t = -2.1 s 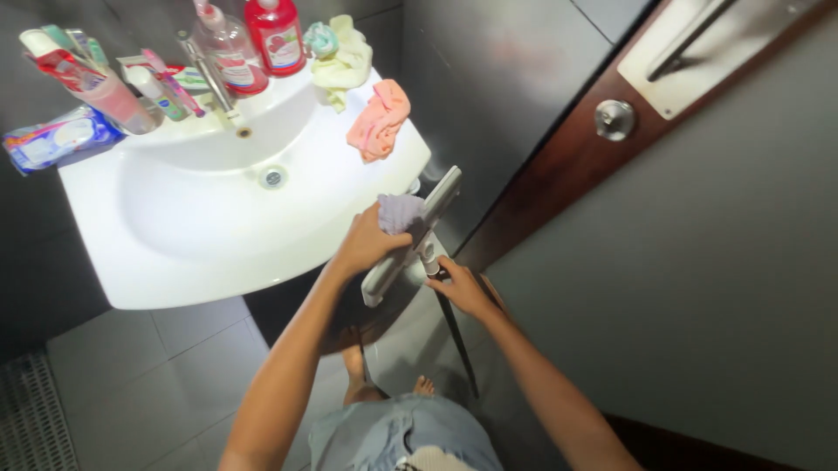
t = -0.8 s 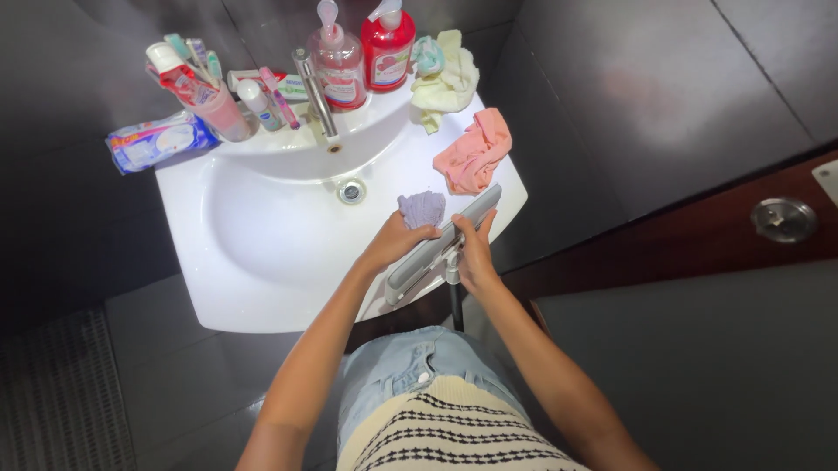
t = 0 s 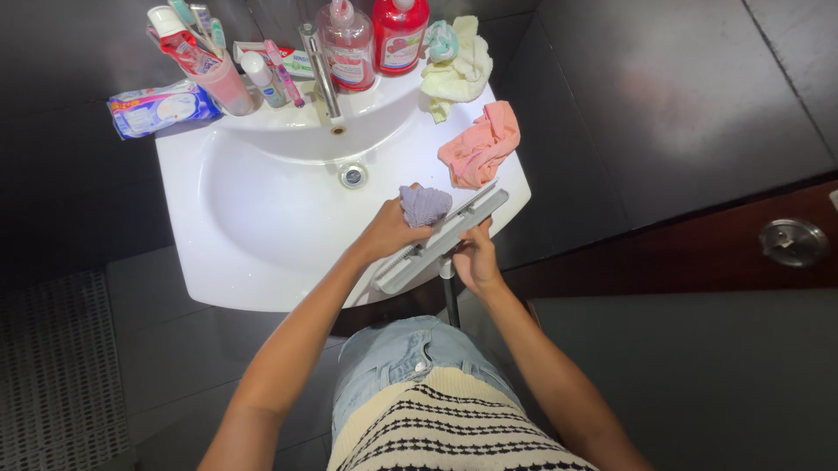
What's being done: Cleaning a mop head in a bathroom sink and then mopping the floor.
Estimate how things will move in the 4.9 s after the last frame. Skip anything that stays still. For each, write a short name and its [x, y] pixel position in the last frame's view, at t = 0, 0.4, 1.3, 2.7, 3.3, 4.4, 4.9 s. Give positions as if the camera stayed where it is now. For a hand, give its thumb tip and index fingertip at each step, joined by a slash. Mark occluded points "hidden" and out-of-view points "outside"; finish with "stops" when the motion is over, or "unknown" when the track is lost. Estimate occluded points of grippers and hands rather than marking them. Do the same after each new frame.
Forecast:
flat mop with grey head and metal handle: [443, 245] [444, 242] [424, 240] [456, 226] stops
purple mop cloth: [424, 205] [433, 204] [418, 202] [418, 187] [444, 173] [448, 139] [437, 186]
left hand: [430, 232]/[427, 214] [431, 231]/[427, 210] [415, 228]/[416, 206] [440, 216]/[412, 188] [425, 172]/[421, 170] [369, 180]/[368, 166] [371, 203]/[372, 181]
right hand: [464, 233]/[470, 204] [465, 232]/[475, 204] [449, 235]/[462, 215] [510, 209]/[532, 193] [455, 138]/[455, 138] [529, 67]/[523, 76] [509, 161]/[497, 144]

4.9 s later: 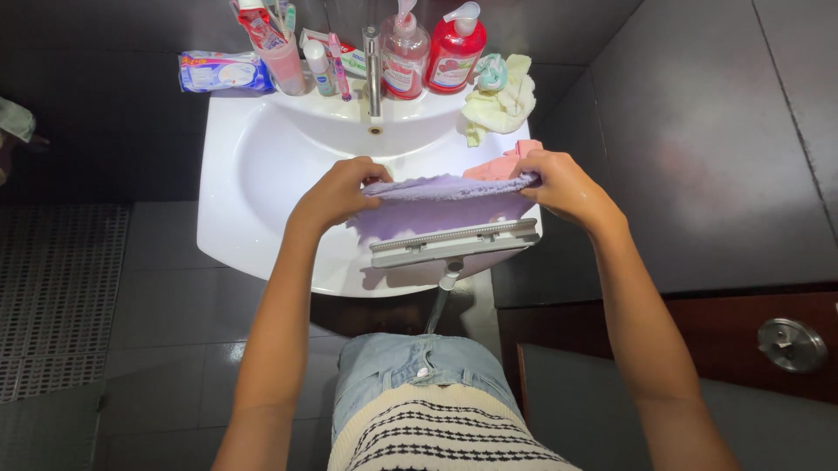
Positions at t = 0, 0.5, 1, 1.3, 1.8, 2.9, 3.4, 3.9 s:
purple mop cloth: [448, 203] [451, 216] [451, 218] [453, 222] [458, 238] stops
left hand: [381, 203]/[388, 183] [379, 234]/[378, 214] [377, 232]/[368, 218] [376, 225]/[375, 222] [377, 264]/[382, 255] [402, 268]/[393, 248] [405, 265]/[391, 239] [407, 263]/[399, 232]
right hand: [521, 196]/[514, 178] [530, 213]/[534, 200] [534, 213]/[541, 197] [541, 218]/[542, 207] [550, 231]/[535, 224] [510, 245]/[510, 218] [513, 240]/[518, 209] [491, 255]/[524, 225]

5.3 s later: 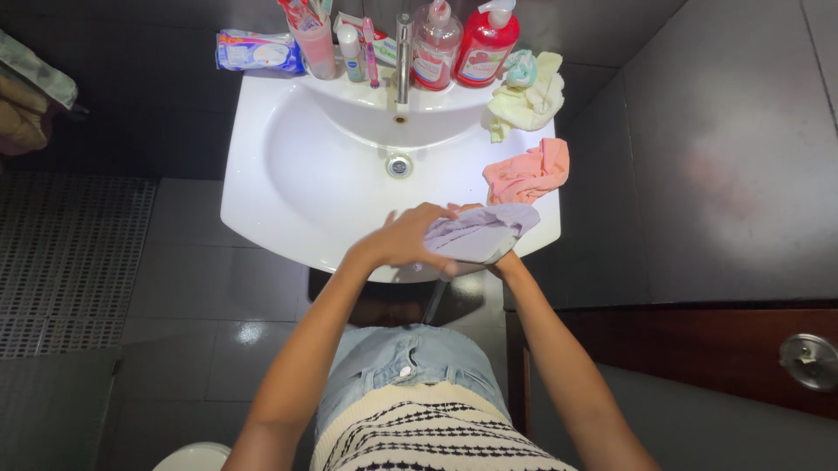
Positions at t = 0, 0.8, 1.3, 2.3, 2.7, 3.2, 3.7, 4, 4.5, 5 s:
flat mop with grey head and metal handle: [465, 256] [443, 249] [455, 248] [451, 246] [451, 247] [451, 250] [451, 254] [448, 258] [457, 254] [457, 257]
purple mop cloth: [479, 229] [458, 238] [465, 230] [454, 231] [457, 231] [456, 230] [460, 226] [467, 229] [472, 223] [464, 242]
left hand: [454, 274]/[453, 220] [442, 254]/[455, 242] [457, 237]/[461, 228] [445, 235]/[459, 227] [449, 241]/[460, 226] [444, 232]/[461, 223] [454, 229]/[467, 223] [452, 233]/[463, 221] [400, 210]/[419, 199] [385, 218]/[403, 211]
right hand: [462, 243]/[460, 229] [526, 243]/[534, 222] [486, 252]/[491, 235] [467, 253]/[471, 234] [469, 254]/[473, 237] [467, 265]/[469, 255] [497, 242]/[483, 197] [481, 252]/[481, 226] [513, 253]/[530, 234] [541, 282]/[532, 266]

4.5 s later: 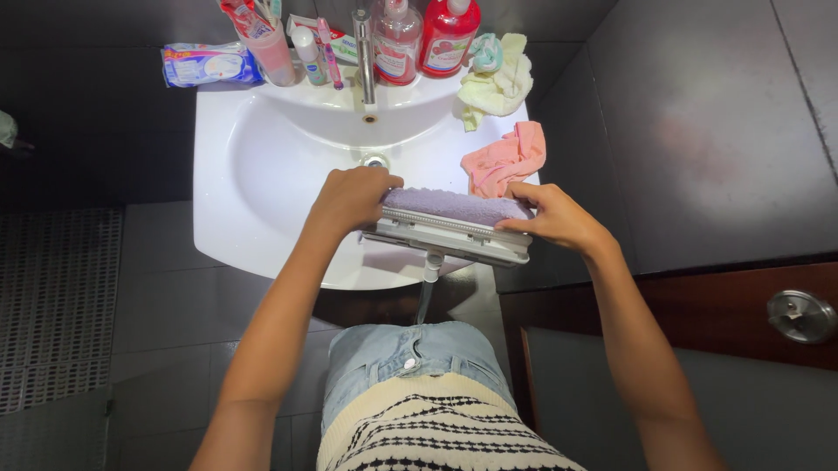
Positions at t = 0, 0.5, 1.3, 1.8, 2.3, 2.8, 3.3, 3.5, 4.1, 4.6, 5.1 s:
flat mop with grey head and metal handle: [443, 238] [442, 240] [436, 239] [436, 242] [431, 241] [433, 243] [413, 251] [384, 270] [141, 381] [74, 385] [102, 348]
purple mop cloth: [453, 205] [448, 224] [443, 223] [442, 224] [435, 224] [439, 224] [418, 232] [384, 249] [88, 373] [49, 387] [91, 352]
left hand: [380, 202]/[398, 189] [366, 212]/[383, 203] [373, 202]/[373, 195] [353, 211]/[362, 196] [376, 235]/[372, 211] [375, 241]/[370, 219] [350, 271]/[340, 250] [315, 314]/[303, 292] outside [205, 390]/[217, 381] [199, 335]/[209, 339]
right hand: [498, 229]/[511, 209] [528, 254]/[517, 239] [532, 277]/[513, 246] [537, 262]/[533, 247] [487, 257]/[497, 234] [489, 294]/[493, 289] [397, 325]/[399, 321] [384, 341]/[387, 336] [261, 425]/[268, 407] [195, 426]/[196, 411] [331, 459]/[340, 421]

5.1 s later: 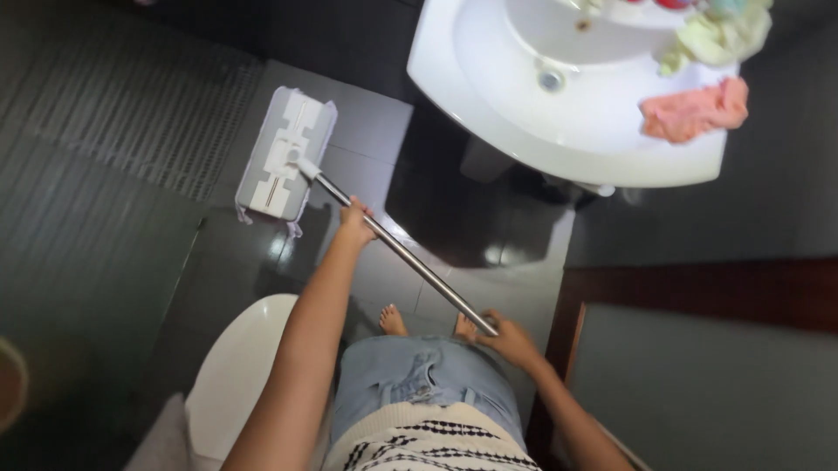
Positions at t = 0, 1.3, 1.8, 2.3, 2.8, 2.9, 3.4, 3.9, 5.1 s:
flat mop with grey head and metal handle: [295, 158] [408, 256] [434, 301] [385, 255] [305, 184] [297, 166] [287, 135] [387, 217] [308, 198]
purple mop cloth: [285, 157] [403, 254] [431, 294] [384, 253] [305, 180] [296, 161] [283, 130] [382, 215] [307, 195]
left hand: [352, 191]/[357, 199] [473, 312]/[473, 308] [485, 365]/[490, 354] [459, 360]/[462, 345] [396, 281]/[397, 270] [383, 269]/[386, 257] [355, 248]/[355, 241] [465, 305]/[477, 296] [407, 293]/[407, 282]
right hand: [470, 338]/[479, 311] outside/[620, 460] outside/[538, 442] [483, 379]/[481, 371] [403, 271]/[404, 270] [389, 254]/[390, 251] [395, 214]/[391, 212] [511, 347]/[500, 322] [420, 297]/[409, 280]

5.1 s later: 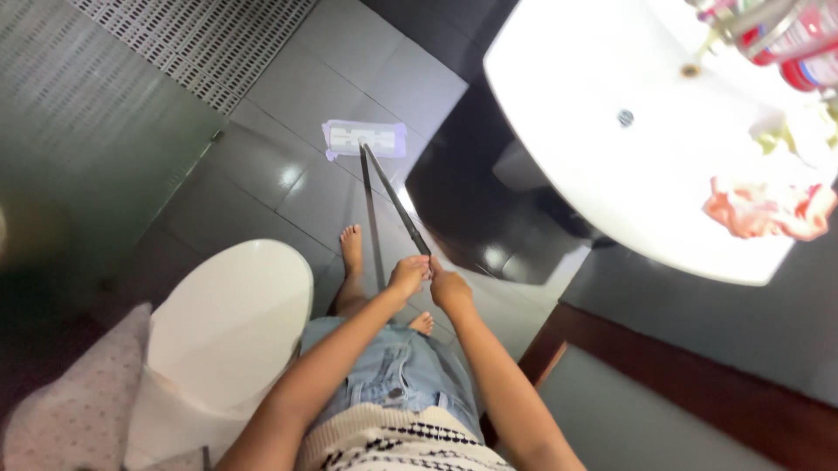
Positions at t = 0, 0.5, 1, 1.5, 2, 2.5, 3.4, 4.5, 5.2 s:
flat mop with grey head and metal handle: [364, 143] [340, 61] [336, 16] [389, 83] [466, 226] [492, 195] [512, 153] [565, 300] [572, 266]
purple mop cloth: [364, 139] [340, 57] [336, 13] [387, 79] [461, 219] [491, 188] [514, 149] [569, 293] [579, 259]
left hand: [428, 268]/[430, 257] [398, 183]/[405, 176] [384, 154]/[385, 144] [445, 230]/[423, 215] [480, 389]/[474, 390] [461, 346]/[455, 346] [470, 290]/[492, 292] [455, 374]/[464, 370] [476, 354]/[497, 359]
right hand: [439, 277]/[434, 256] [400, 184]/[403, 169] [402, 148]/[400, 126] [435, 245]/[431, 234] [499, 446]/[507, 418] [492, 383]/[505, 352] [480, 314]/[494, 294] [474, 446]/[484, 430] [499, 401]/[509, 388]

